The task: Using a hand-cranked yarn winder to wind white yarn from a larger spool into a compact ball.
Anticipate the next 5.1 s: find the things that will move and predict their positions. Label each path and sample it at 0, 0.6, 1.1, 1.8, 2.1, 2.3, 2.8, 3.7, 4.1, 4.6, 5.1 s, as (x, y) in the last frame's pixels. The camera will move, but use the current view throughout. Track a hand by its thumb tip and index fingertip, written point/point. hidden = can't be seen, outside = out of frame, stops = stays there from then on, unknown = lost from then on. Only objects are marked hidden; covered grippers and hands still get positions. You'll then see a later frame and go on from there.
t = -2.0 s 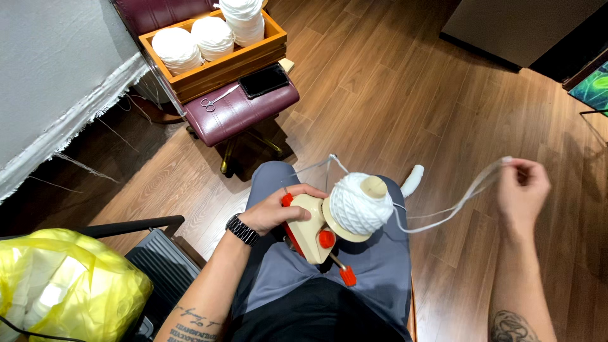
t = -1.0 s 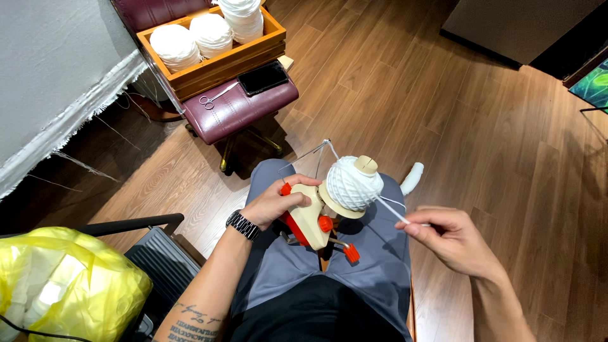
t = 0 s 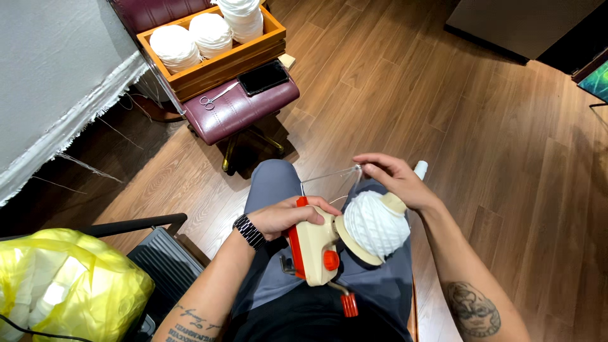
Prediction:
cream and red yarn winder with white yarn ball: (337, 237) (319, 217) (324, 210) (330, 214) (323, 211) (325, 210) (327, 212) (331, 211) (329, 211) (333, 190) (333, 182)
left hand: (324, 217)/(338, 210) (308, 198)/(323, 193) (313, 188)/(327, 184) (318, 193)/(334, 190) (308, 190)/(325, 192) (313, 191)/(330, 191) (317, 190)/(331, 187) (321, 190)/(336, 187) (319, 190)/(333, 186) (317, 176)/(333, 174) (313, 167)/(329, 168)
right hand: (368, 168)/(356, 158) (426, 165)/(425, 166) (362, 153)/(354, 134) (412, 159)/(406, 157) (484, 206)/(487, 215) (456, 193)/(456, 197) (376, 158)/(367, 159) (377, 162)/(365, 146) (420, 175)/(418, 177) (394, 166)/(391, 159) (376, 178)/(379, 172)

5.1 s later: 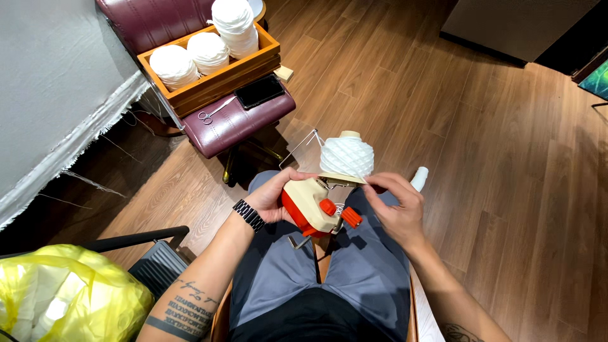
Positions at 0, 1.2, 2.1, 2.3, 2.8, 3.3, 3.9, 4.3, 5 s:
cream and red yarn winder with white yarn ball: (323, 190) (337, 213) (342, 221) (342, 220) (335, 189) (326, 179) (315, 173) (325, 182) (320, 178)
left hand: (304, 176)/(321, 176) (318, 197)/(336, 195) (320, 204)/(341, 201) (319, 204)/(340, 201) (315, 186)/(327, 176) (307, 177)/(312, 167) (297, 172)/(303, 166) (306, 180)/(309, 173) (304, 177)/(307, 172)
right hand: (364, 185)/(366, 179) (362, 188)/(363, 167) (368, 194)/(367, 180) (364, 183)/(363, 171) (365, 180)/(364, 171) (367, 195)/(366, 185) (355, 233)/(354, 223) (372, 201)/(372, 195) (355, 228)/(356, 217)

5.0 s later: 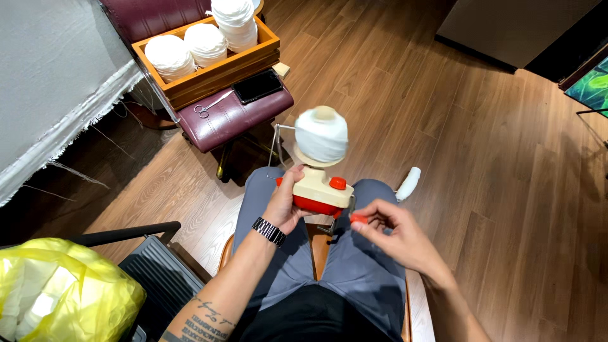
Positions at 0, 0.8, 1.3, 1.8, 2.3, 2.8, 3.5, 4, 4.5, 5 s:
cream and red yarn winder with white yarn ball: (321, 175) (325, 178) (326, 182) (318, 169) (322, 176) (330, 186) (325, 180) (329, 184) (328, 177) (330, 175)
small narrow spool of white yarn: (409, 183) (415, 188) (413, 226) (410, 279) (414, 292) (354, 231) (285, 161) (280, 167) (232, 198) (217, 193)
left hand: (305, 173)/(307, 168) (307, 178)/(309, 171) (311, 180)/(313, 174) (308, 172)/(304, 162) (311, 180)/(306, 168) (320, 191)/(317, 178) (313, 183)/(308, 172) (318, 187)/(316, 175) (319, 181)/(314, 167) (320, 180)/(314, 167)
right hand: (356, 226)/(356, 214) (371, 197)/(371, 194) (380, 183)/(380, 176) (357, 227)/(356, 217) (363, 212)/(361, 210) (385, 183)/(384, 178) (364, 219)/(361, 217) (384, 187)/(383, 182) (369, 213)/(370, 203) (363, 205)/(362, 203)

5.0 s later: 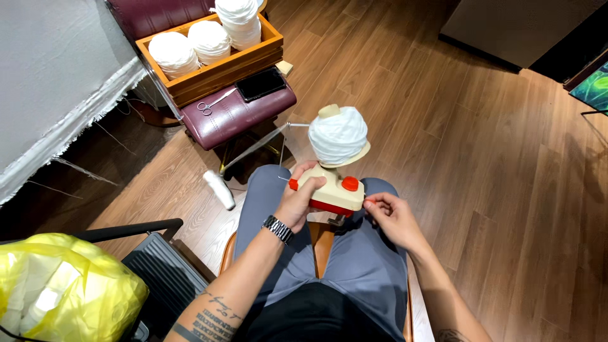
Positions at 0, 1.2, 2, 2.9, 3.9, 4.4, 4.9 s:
cream and red yarn winder with white yarn ball: (333, 173) (350, 177) (353, 175) (335, 167) (348, 178) (337, 171) (333, 168)
small narrow spool of white yarn: (219, 190) hidden hidden hidden hidden (190, 240) (183, 230)
left hand: (323, 178)/(316, 165) (336, 189)/(306, 175) (334, 205)/(332, 170) (320, 195)/(316, 162) (329, 207)/(329, 170) (319, 199)/(319, 162) (317, 196)/(313, 161)
right hand: (366, 204)/(364, 202) (359, 204)/(374, 180) (379, 182)/(379, 170) (369, 213)/(368, 203) (393, 176)/(395, 166) (381, 197)/(378, 189) (365, 206)/(363, 201)

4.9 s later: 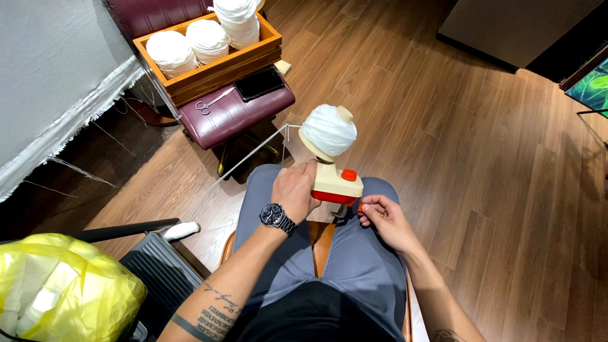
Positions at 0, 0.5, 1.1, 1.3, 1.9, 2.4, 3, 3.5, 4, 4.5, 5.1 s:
cream and red yarn winder with white yarn ball: (332, 168) (339, 169) (344, 172) (339, 170) (334, 167) (339, 168) (353, 176) (348, 171) (343, 168) (348, 167) (348, 179)
small narrow spool of white yarn: (181, 231) (217, 219) hidden hidden hidden hidden hidden hidden hidden hidden hidden
left hand: (316, 197)/(312, 161) (322, 198)/(320, 162) (325, 201)/(325, 165) (321, 197)/(321, 162) (317, 194)/(313, 160) (322, 199)/(319, 168) (332, 206)/(332, 168) (327, 199)/(329, 163) (324, 196)/(324, 162) (328, 199)/(327, 163) (330, 208)/(331, 172)
right hand: (364, 207)/(362, 201) (374, 185)/(372, 179) (395, 172)/(391, 165) (384, 192)/(381, 184) (367, 211)/(364, 207) (371, 199)/(371, 195) (398, 173)/(396, 170) (394, 192)/(390, 185) (374, 216)/(371, 211) (379, 197)/(377, 194) (401, 175)/(397, 171)

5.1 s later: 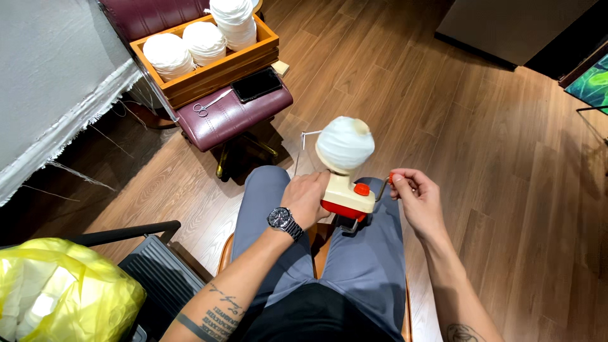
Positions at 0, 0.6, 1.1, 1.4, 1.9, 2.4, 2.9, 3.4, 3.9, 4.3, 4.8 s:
cream and red yarn winder with white yarn ball: (345, 180) (335, 170) (344, 176) (346, 178) (346, 179) (339, 179) (338, 178) (348, 188) (348, 188) (339, 177) (341, 177)
left hand: (327, 209)/(328, 173) (318, 199)/(317, 163) (324, 207)/(324, 173) (325, 209)/(324, 170) (324, 210)/(324, 171) (321, 208)/(320, 171) (320, 208)/(319, 170) (330, 220)/(329, 180) (330, 217)/(331, 180) (322, 207)/(321, 173) (322, 210)/(320, 173)
right hand: (398, 176)/(394, 171) (365, 219)/(365, 212) (375, 207)/(376, 202) (376, 206)/(376, 201) (375, 207)/(372, 203) (370, 216)/(364, 219) (367, 218)/(362, 221) (391, 194)/(388, 190) (403, 188)/(398, 179) (373, 228)/(371, 214) (373, 210)/(372, 204)

